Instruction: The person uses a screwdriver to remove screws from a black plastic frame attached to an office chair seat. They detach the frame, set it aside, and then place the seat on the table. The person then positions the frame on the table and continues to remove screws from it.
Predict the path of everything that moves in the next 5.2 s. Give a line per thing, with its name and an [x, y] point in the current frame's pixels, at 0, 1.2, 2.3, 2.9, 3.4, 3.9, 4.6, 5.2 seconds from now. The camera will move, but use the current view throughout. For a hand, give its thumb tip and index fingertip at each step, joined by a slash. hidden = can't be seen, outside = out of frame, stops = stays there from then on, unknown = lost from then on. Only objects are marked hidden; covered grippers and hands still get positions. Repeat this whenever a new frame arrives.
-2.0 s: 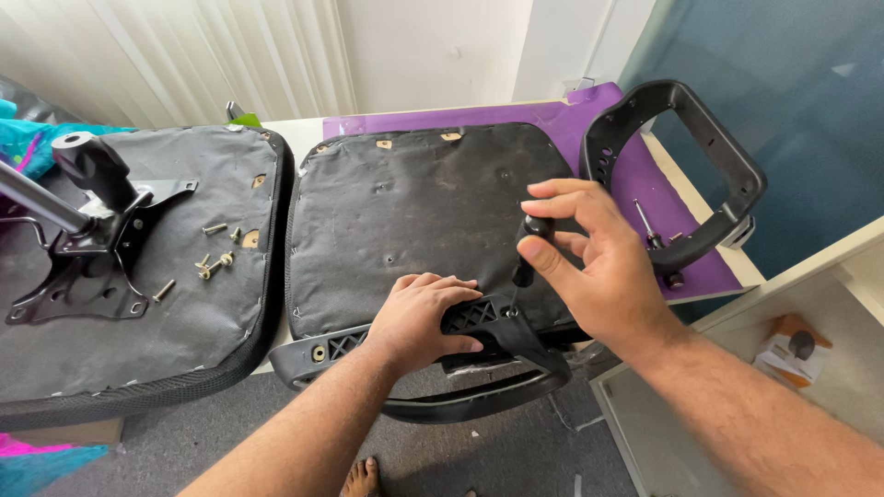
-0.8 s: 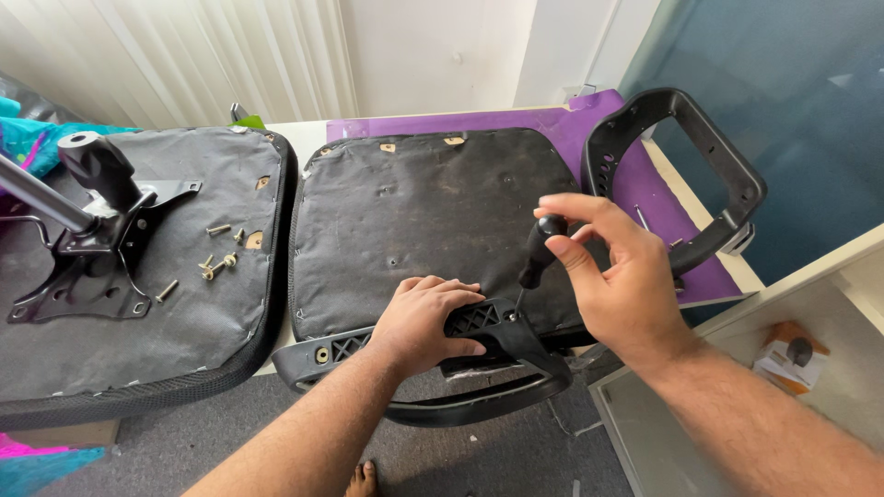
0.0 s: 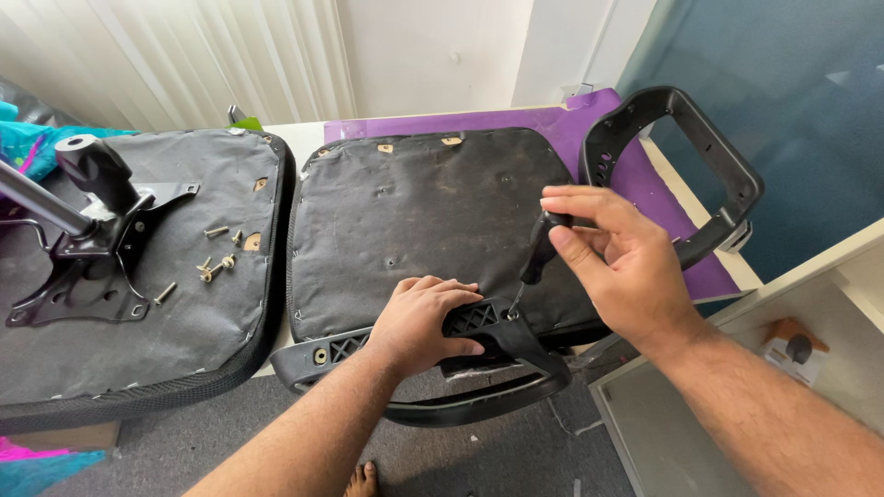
black-handled screwdriver: [539, 255] [538, 263] [559, 261] [550, 259] [550, 259] [533, 258] [540, 263] [546, 266]
left hand: [479, 353]/[476, 295] [480, 355]/[478, 296] [481, 355]/[479, 299] [480, 356]/[480, 297] [479, 354]/[481, 295] [475, 352]/[482, 296] [331, 383]/[334, 331] [343, 384]/[339, 325]
right hand: [554, 234]/[544, 203] [553, 256]/[540, 221] [575, 255]/[583, 216] [568, 243]/[561, 208] [567, 239]/[556, 213] [546, 238]/[528, 216] [560, 238]/[544, 214] [560, 251]/[553, 222]

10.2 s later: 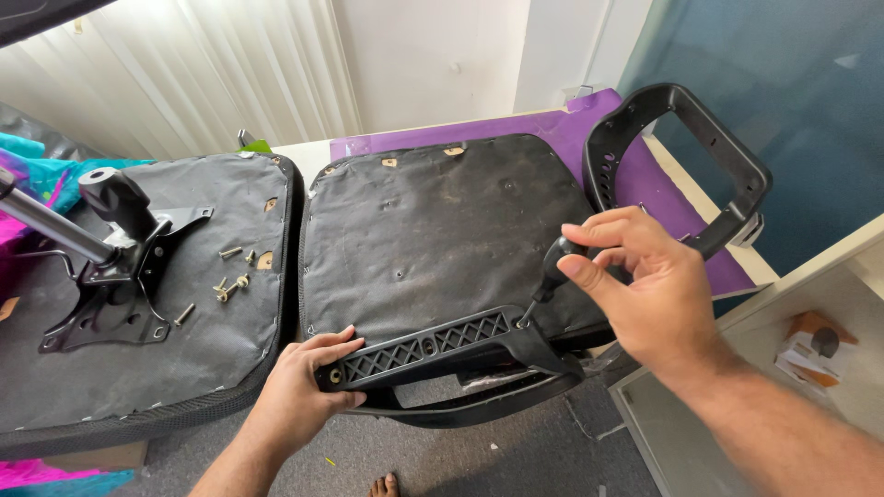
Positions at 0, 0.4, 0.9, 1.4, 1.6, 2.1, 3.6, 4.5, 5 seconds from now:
black-handled screwdriver: [552, 273] [534, 272] [544, 265] [549, 263] [553, 263] [556, 261] [551, 279] [551, 266] [553, 275]
right hand: [563, 265]/[564, 232] [535, 263]/[525, 232] [549, 256]/[546, 218] [553, 247]/[551, 220] [570, 240]/[563, 214] [572, 236]/[570, 211] [545, 257]/[563, 234] [558, 251]/[553, 222] [554, 253]/[559, 231]

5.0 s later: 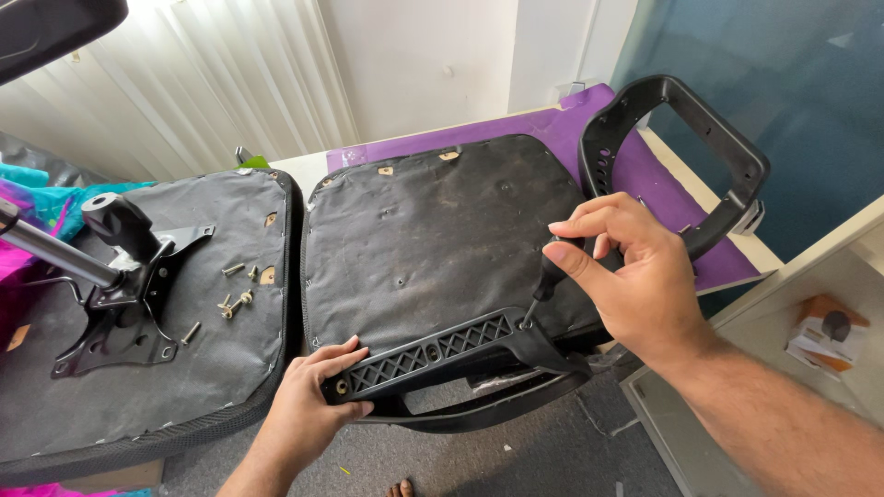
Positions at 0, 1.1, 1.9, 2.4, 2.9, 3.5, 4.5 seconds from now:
right hand: [550, 254]/[554, 232] [549, 260]/[543, 242] [560, 260]/[572, 228] [549, 268]/[548, 237] [547, 259]/[530, 226] [556, 252]/[552, 221] [567, 244]/[577, 222]

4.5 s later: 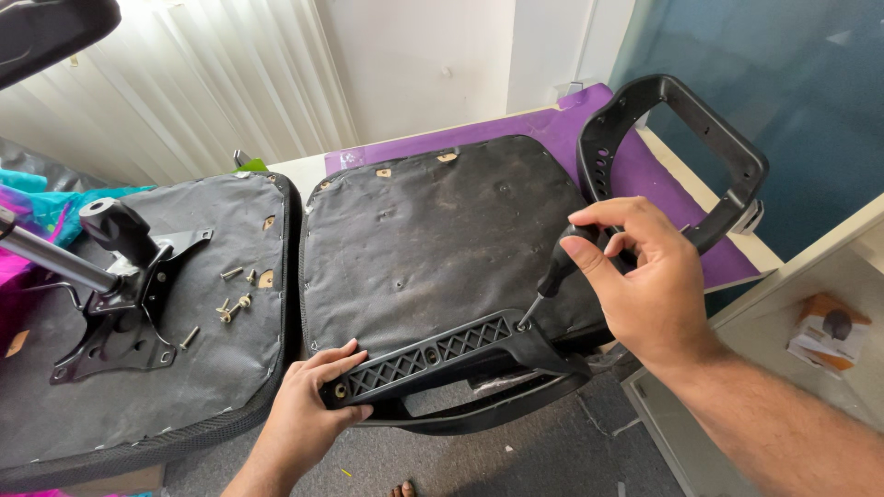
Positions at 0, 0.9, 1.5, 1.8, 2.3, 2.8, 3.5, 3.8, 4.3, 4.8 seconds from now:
right hand: [565, 246]/[574, 224] [555, 256]/[544, 225] [556, 250]/[547, 225] [553, 247]/[568, 226] [574, 250]/[567, 227] [570, 246]/[560, 223] [560, 262]/[546, 228] [544, 263]/[543, 239] [549, 265]/[554, 238] [570, 246]/[558, 215]

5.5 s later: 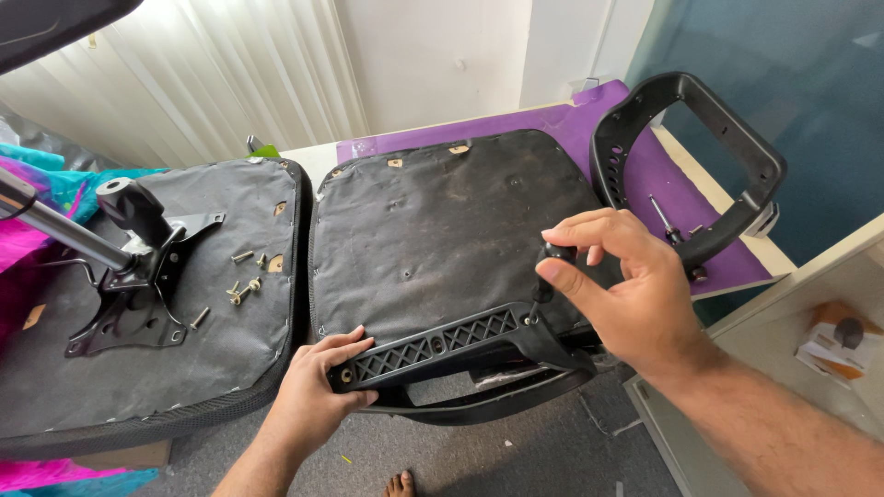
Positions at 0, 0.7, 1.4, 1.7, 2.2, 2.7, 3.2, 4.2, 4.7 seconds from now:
black-handled screwdriver: [547, 279] [553, 264] [566, 259] [560, 270] [561, 277] [562, 274] [559, 277] [586, 246] [574, 253]
right hand: [545, 271]/[547, 239] [558, 253]/[550, 222] [587, 238]/[572, 209] [567, 258]/[562, 228] [563, 265]/[577, 232] [567, 263]/[577, 229] [559, 271]/[566, 234] [620, 223]/[614, 194] [598, 273]/[614, 258]

